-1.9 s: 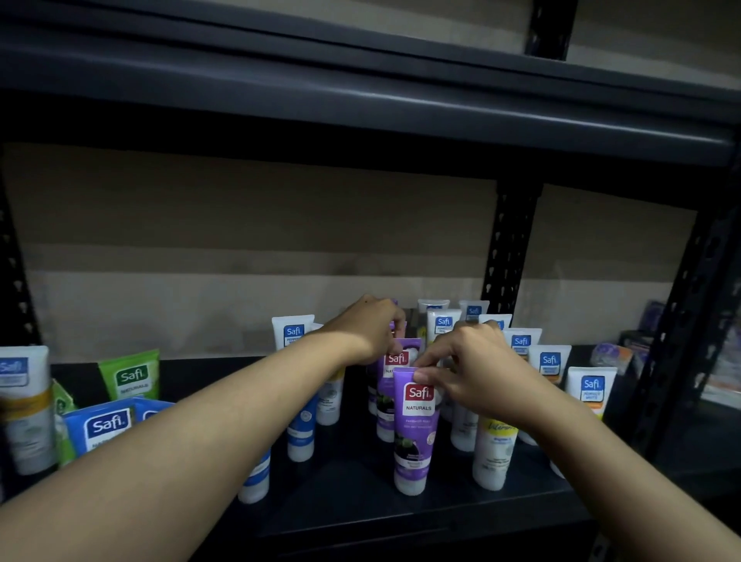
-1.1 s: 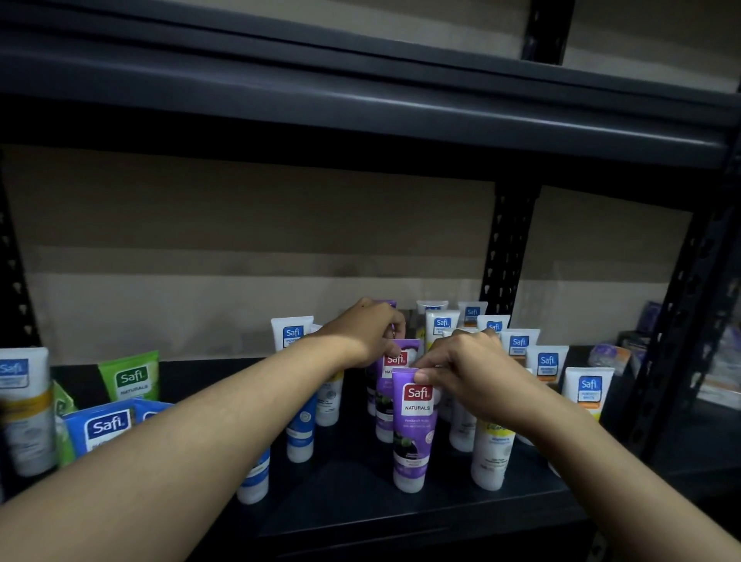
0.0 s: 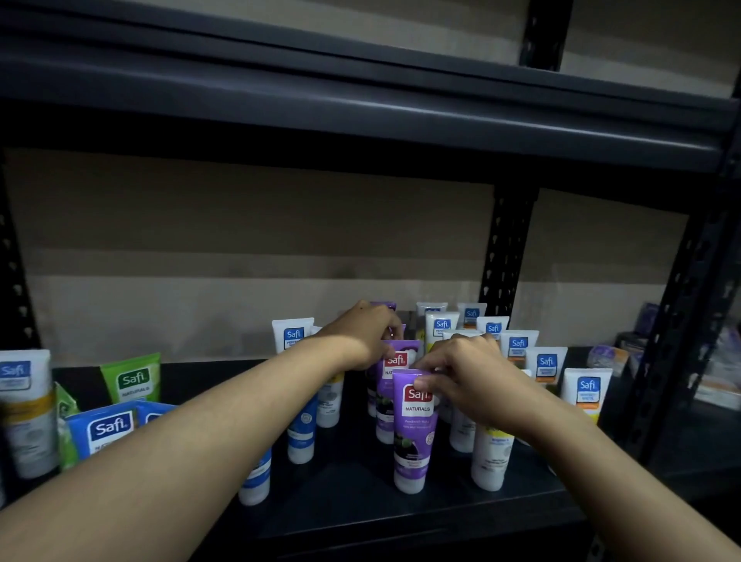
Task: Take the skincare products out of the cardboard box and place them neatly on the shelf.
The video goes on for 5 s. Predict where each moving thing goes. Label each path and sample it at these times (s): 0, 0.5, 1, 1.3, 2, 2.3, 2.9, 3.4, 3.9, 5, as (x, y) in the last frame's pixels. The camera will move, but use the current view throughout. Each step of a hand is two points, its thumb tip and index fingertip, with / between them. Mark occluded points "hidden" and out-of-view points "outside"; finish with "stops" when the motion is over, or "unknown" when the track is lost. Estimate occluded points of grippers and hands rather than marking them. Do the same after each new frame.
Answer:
purple Safi tube: (389, 393) (375, 382) stops
blue Safi tube: (302, 426) (302, 426) (302, 426) (295, 406) (250, 332) (254, 338) (251, 349) (250, 347) (245, 346) (244, 343)
white and yellow Safi tube: (293, 336) (293, 336) (293, 336) (297, 332) (305, 325) (310, 327) (301, 335) (300, 332) (295, 332) (274, 316)
left hand: (396, 346)/(405, 334) (349, 306)/(360, 308) (298, 363)/(312, 341) (300, 372)/(310, 360) (257, 301)/(256, 296) (261, 312)/(258, 297) (256, 325)/(254, 312) (253, 323)/(252, 313) (252, 320)/(253, 316) (248, 318)/(258, 315)
right hand: (409, 368)/(410, 369) (387, 341)/(385, 318) (299, 314)/(295, 310) (295, 318)/(294, 314) (322, 290)/(322, 290) (325, 296)/(331, 291) (320, 303)/(326, 293) (327, 301)/(326, 301) (328, 300)/(327, 298) (314, 293)/(311, 292)

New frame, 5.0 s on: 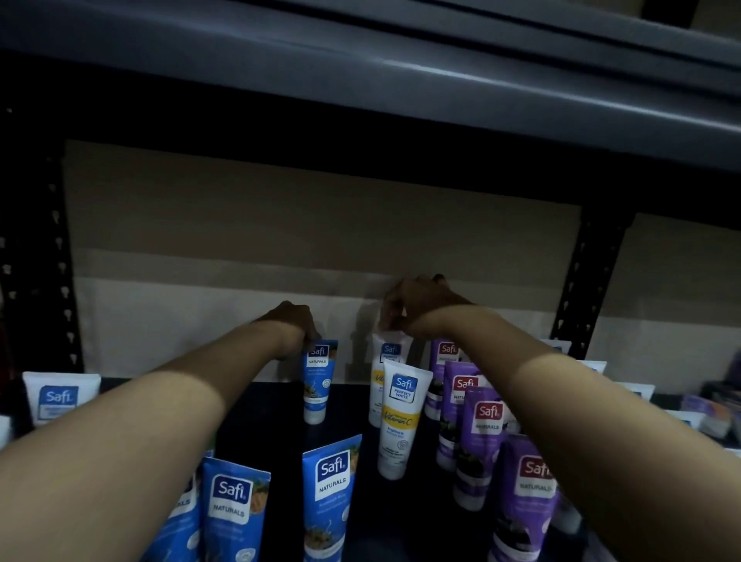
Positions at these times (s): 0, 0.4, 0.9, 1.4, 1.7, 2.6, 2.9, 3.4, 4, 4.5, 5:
blue Safi tube: (317, 381) (316, 381) (318, 383) (319, 383) (321, 362) stops
blue Safi tube: (329, 501) (329, 501) (329, 501) (329, 501) (329, 501) (335, 504) (330, 483) (311, 473) stops
blue Safi tube: (234, 512) (234, 512) (234, 512) (234, 512) (234, 512) (251, 505) (298, 418) (315, 387) stops
left hand: (304, 340)/(312, 337) (302, 341)/(308, 335) (301, 340)/(309, 335) (303, 341)/(310, 332) (297, 322)/(310, 309) (260, 464)/(265, 440) (308, 378)/(307, 365) (321, 371)/(325, 366) (308, 378)/(313, 360) stops
right hand: (385, 321)/(380, 318) (402, 370)/(399, 361) (397, 368)/(393, 364) (398, 368)/(392, 362) (386, 355)/(372, 339) (335, 451)/(335, 446) (331, 423)/(329, 416) (307, 413)/(308, 409) (312, 416)/(316, 405) stops

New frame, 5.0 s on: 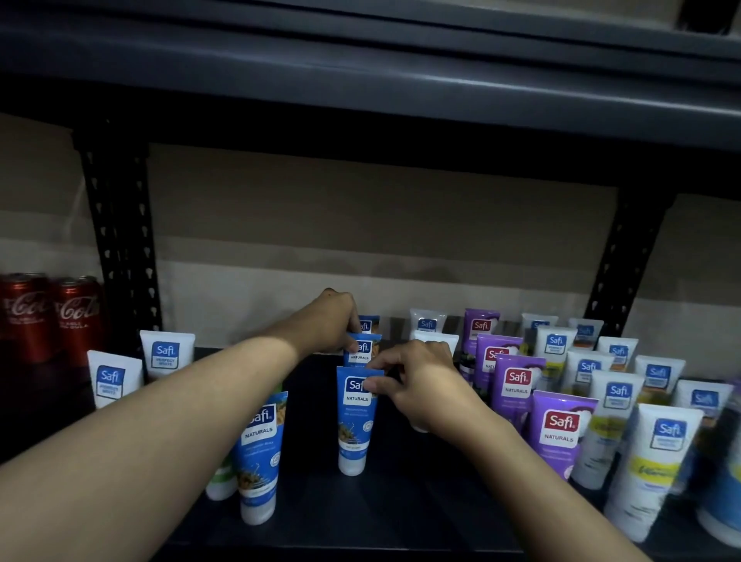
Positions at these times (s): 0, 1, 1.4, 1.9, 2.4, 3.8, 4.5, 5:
white and yellow Safi tube: (115, 379) (115, 379) (115, 379) (106, 418) outside (439, 407) (437, 390) (442, 388)
white and yellow Safi tube: (167, 353) (167, 353) (167, 353) (160, 388) (117, 318) (453, 463) (449, 455) (448, 453)
left hand: (358, 344)/(358, 331) (254, 296)/(265, 286) (93, 356)/(109, 328) (106, 362)/(118, 350) outside (434, 354)/(424, 351) (427, 356)/(421, 349) (427, 355)/(423, 348)
right hand: (361, 377)/(363, 366) (304, 316)/(300, 306) (167, 326)/(176, 316) (163, 332)/(171, 336) (138, 250)/(145, 262) (462, 383)/(455, 386) (461, 383)/(455, 380) (462, 382)/(456, 380)

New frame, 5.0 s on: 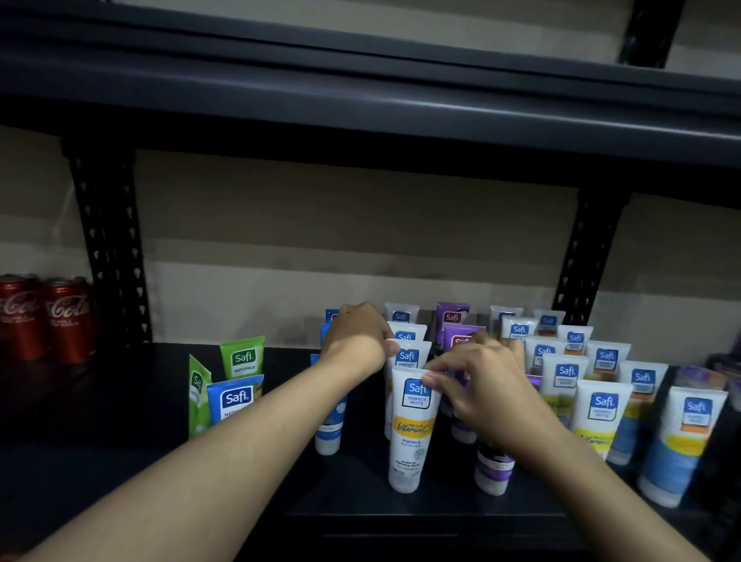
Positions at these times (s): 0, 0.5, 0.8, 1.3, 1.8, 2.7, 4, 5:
blue Safi tube: (235, 400) (235, 400) (235, 400) (235, 400) (235, 400) (296, 434) (321, 439) (325, 438)
white and yellow Safi tube: (402, 369) (403, 367) (402, 367) (384, 406) stops
green Safi tube: (199, 396) (199, 396) (199, 396) (199, 396) (199, 396) (218, 435) (235, 426) (235, 427)
left hand: (396, 342)/(393, 337) (398, 345)/(392, 334) (400, 346)/(392, 335) (393, 329)/(383, 324) (211, 321)/(256, 323) (226, 364)/(238, 364) (241, 373)/(246, 365) (250, 325)/(252, 311)
right hand: (420, 363)/(417, 362) (423, 360)/(421, 360) (419, 368)/(417, 360) (417, 360)/(417, 335) (285, 375)/(287, 339) (305, 369)/(306, 374) (320, 381)/(321, 374) (321, 342)/(320, 329)

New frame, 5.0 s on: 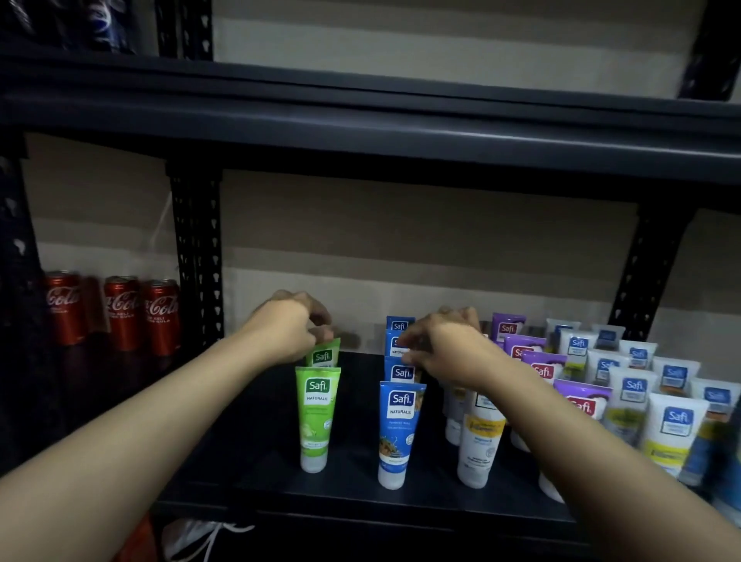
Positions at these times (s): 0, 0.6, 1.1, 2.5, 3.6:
left hand: (334, 328)/(333, 315) (325, 351)/(329, 339) (330, 348)/(333, 337) (333, 344)/(333, 336) (335, 309)/(335, 302)
right hand: (397, 345)/(394, 333) (402, 340)/(401, 342) (403, 341)/(404, 341) (403, 345)/(403, 340) (410, 324)/(407, 315)

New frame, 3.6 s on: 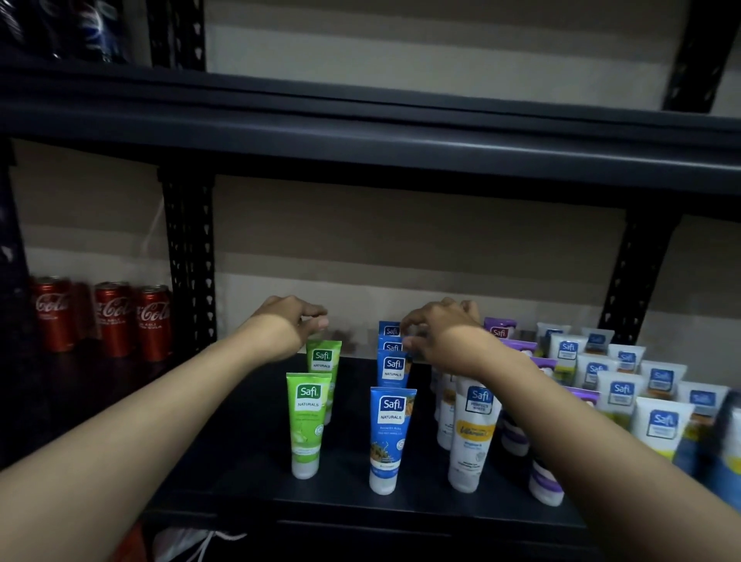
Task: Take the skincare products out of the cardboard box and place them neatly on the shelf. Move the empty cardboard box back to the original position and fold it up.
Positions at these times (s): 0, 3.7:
right hand: (401, 330)/(398, 320) outside

